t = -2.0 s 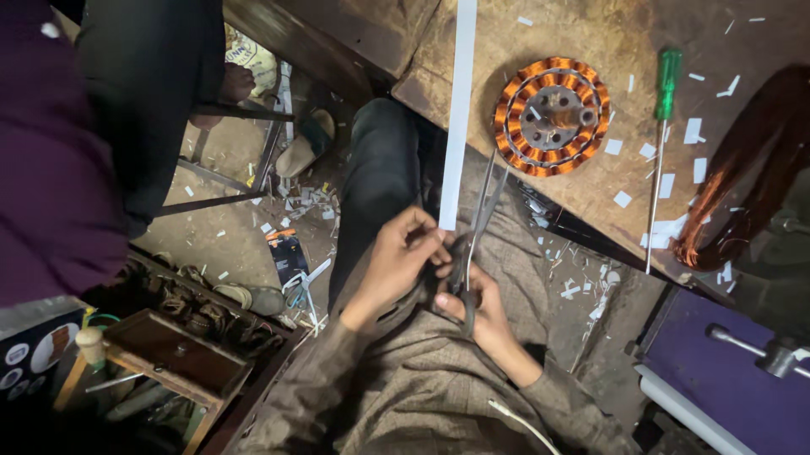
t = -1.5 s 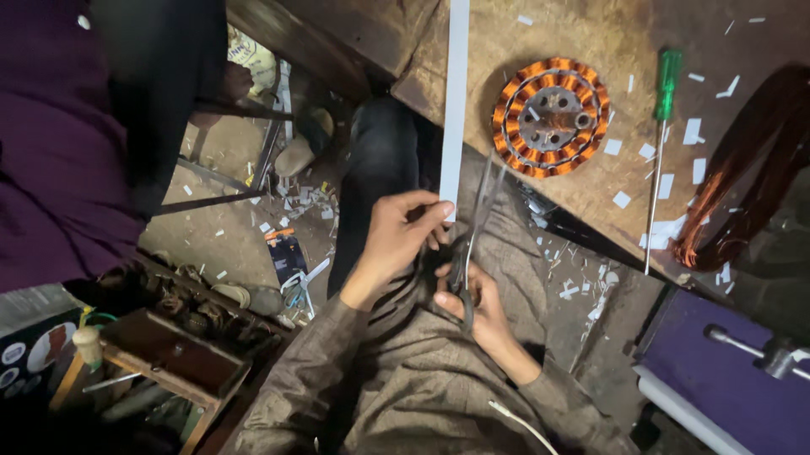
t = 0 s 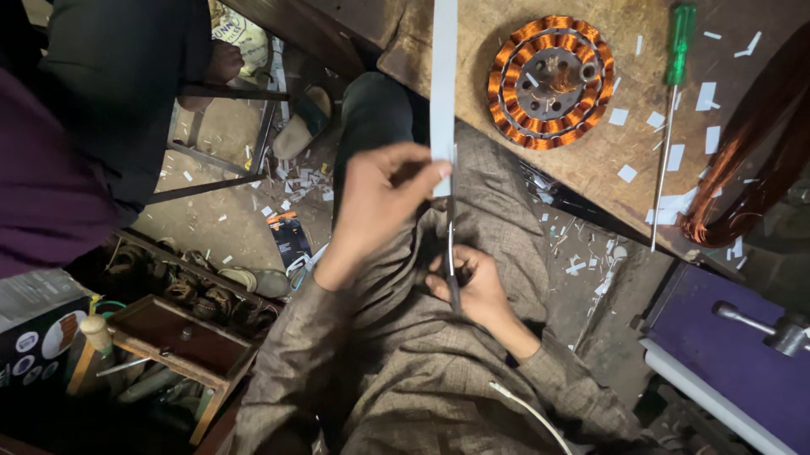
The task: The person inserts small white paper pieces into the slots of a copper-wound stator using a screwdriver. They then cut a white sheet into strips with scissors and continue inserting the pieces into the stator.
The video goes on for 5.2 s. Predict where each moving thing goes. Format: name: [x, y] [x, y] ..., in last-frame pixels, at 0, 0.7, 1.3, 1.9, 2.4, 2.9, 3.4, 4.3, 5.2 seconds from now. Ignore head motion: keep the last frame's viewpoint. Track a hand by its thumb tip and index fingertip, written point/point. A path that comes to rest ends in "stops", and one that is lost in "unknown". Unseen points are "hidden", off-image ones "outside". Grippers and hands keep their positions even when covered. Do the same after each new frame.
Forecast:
large black-handled scissors: [451, 238] [449, 239] [450, 259] [448, 258] [454, 278] [454, 244] [450, 266] [447, 268] [454, 240]
white paper strip: [443, 95] [445, 103] [440, 114] [437, 118] [451, 140] [445, 178] [442, 192] [439, 229] [439, 242]
left hand: [443, 172]/[441, 170] [446, 181]/[445, 182] [444, 183]/[443, 184] [442, 172]/[441, 170] [449, 190]/[446, 190] [445, 189]/[445, 186] [445, 182]/[444, 178] [437, 167]/[435, 168] [440, 180]/[438, 183]

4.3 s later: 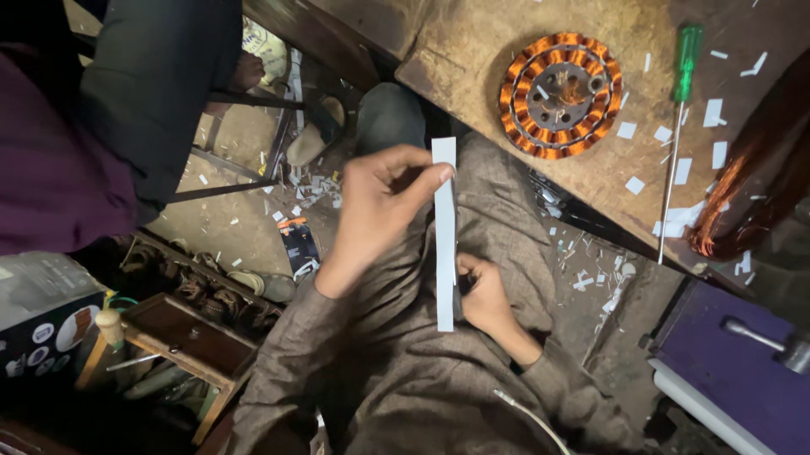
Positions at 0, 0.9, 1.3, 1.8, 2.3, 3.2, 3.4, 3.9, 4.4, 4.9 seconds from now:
large black-handled scissors: [457, 272] [463, 243] [564, 209] [741, 270] [626, 233] [554, 245] [558, 244] [551, 248] [554, 241] [550, 247]
white paper strip: [444, 235] [445, 248] [471, 285] [553, 252] [477, 209] [478, 208] [477, 211] [478, 211] [474, 207] [481, 214]
left hand: [441, 173]/[440, 174] [446, 186]/[444, 188] [488, 235]/[485, 226] [579, 379]/[582, 299] [574, 216]/[584, 201] [574, 200]/[572, 186] [575, 200]/[574, 186] [574, 194]/[575, 183] [569, 199]/[566, 186] [573, 199]/[573, 184]
right hand: [434, 287]/[442, 283] [436, 279]/[441, 261] [498, 244]/[520, 215] [624, 253]/[651, 247] [566, 256]/[581, 244] [521, 293]/[530, 266] [526, 294]/[533, 264] [519, 293]/[527, 274] [522, 293]/[530, 264] [520, 297]/[526, 278]

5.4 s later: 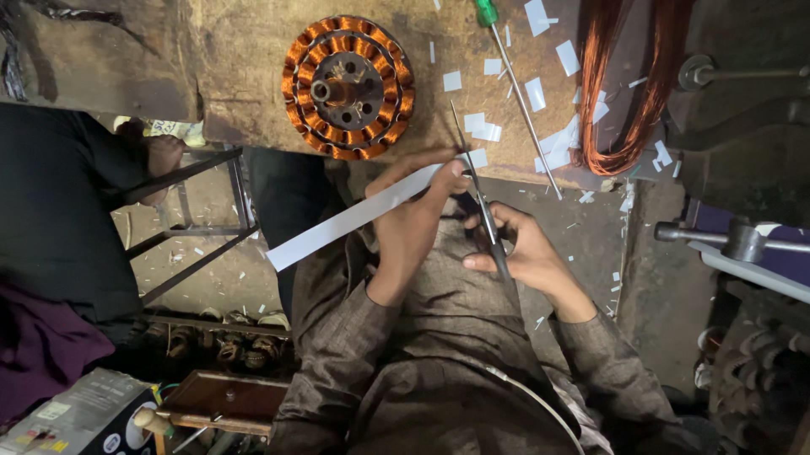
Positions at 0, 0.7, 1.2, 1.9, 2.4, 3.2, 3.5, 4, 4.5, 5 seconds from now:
white paper strip: [370, 210] [380, 204] [379, 204] [379, 202] [388, 198] [396, 195] [401, 193] [404, 188] [411, 186] [416, 181]

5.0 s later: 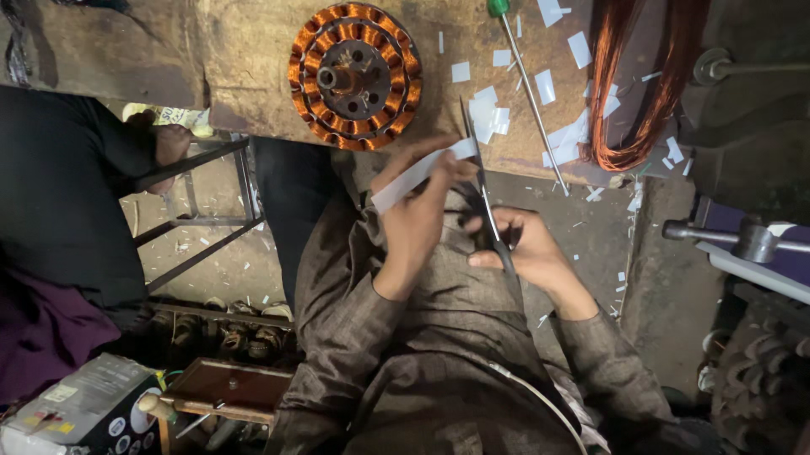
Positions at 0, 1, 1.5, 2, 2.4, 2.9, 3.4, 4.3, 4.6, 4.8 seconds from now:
white paper strip: [421, 171] [423, 169] [422, 166] [429, 166] [433, 166] [456, 156] [440, 161] [467, 152] [458, 156] [457, 155]
right hand: [469, 264]/[469, 232] [468, 264]/[467, 216] [470, 266]/[468, 220] [473, 263]/[475, 239] [470, 266]/[471, 222] [475, 266]/[475, 224] [470, 263]/[472, 223] [470, 262]/[473, 224] [474, 262]/[476, 227] [475, 261]/[477, 232]

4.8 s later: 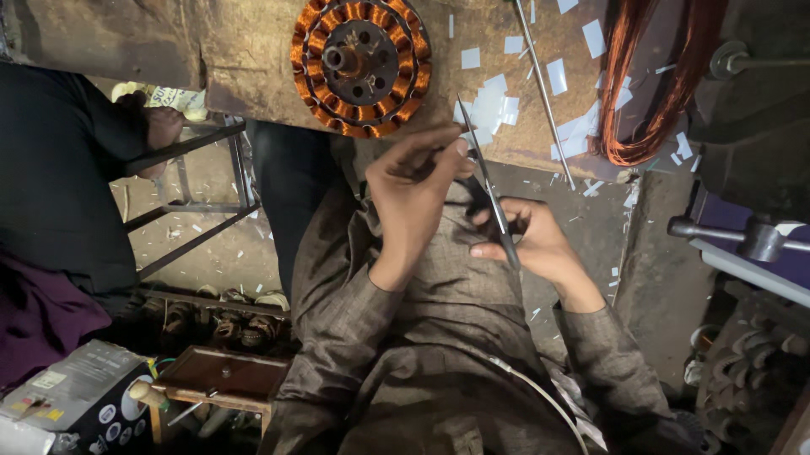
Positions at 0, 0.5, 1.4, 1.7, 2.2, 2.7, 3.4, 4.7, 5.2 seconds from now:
large black-handled scissors: [489, 187] [491, 192] [422, 214] [308, 277] [285, 306] [316, 341] hidden hidden [354, 346]
white paper strip: [464, 143] [471, 136] [318, 182] [221, 257] [201, 286] [154, 383] [265, 290] hidden [358, 238]
left hand: [460, 146]/[457, 130] [453, 147]/[453, 127] [322, 188]/[330, 179] [224, 269]/[235, 255] [197, 296]/[209, 286] [151, 396]/[153, 381] [259, 296]/[259, 294] unknown
right hand: [475, 254]/[478, 224] [475, 256]/[478, 214] [429, 269]/[444, 229] [347, 307]/[353, 264] [329, 331]/[325, 296] [392, 318]/[349, 302] [369, 295]/[363, 287] [280, 275]/[285, 265] [368, 244]/[362, 230]

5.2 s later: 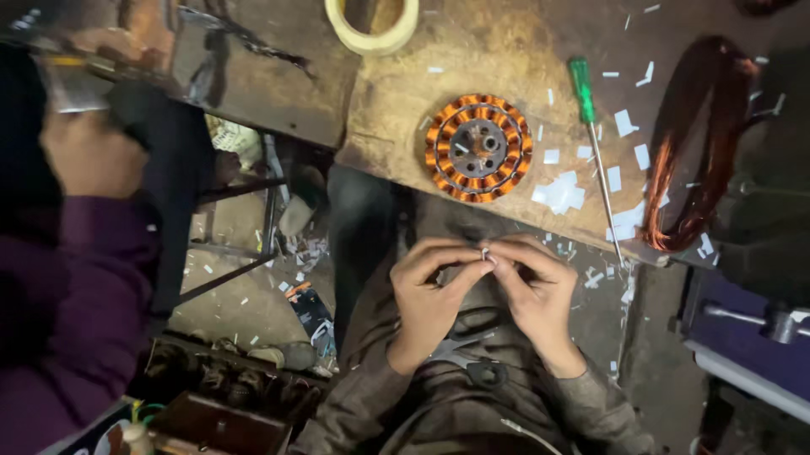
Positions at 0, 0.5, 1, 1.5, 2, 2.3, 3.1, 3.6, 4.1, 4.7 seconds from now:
white paper strip: [485, 254] [499, 262] [524, 249] [553, 233] [540, 239] [540, 243] [540, 230] [543, 216] [539, 208] [539, 262]
copper-wound stator: [478, 148] [478, 148] [515, 181] [529, 194] [546, 181] [543, 182] [543, 178] [553, 167] [534, 175] [528, 195]
left hand: [479, 268]/[467, 258] [498, 269]/[483, 254] [483, 166]/[453, 111] [514, 236]/[505, 202] [513, 239]/[516, 227] [515, 242]/[522, 232] [513, 235]/[527, 228] [519, 220]/[526, 213] [522, 210]/[518, 191] [537, 276]/[506, 223]
right hand: [486, 262]/[483, 249] [504, 261]/[502, 251] [557, 236]/[553, 234] [555, 228]/[570, 228] [537, 250]/[551, 244] [548, 254]/[556, 244] [534, 241]/[552, 234] [554, 229]/[553, 213] [554, 211]/[559, 197] [536, 272]/[555, 231]

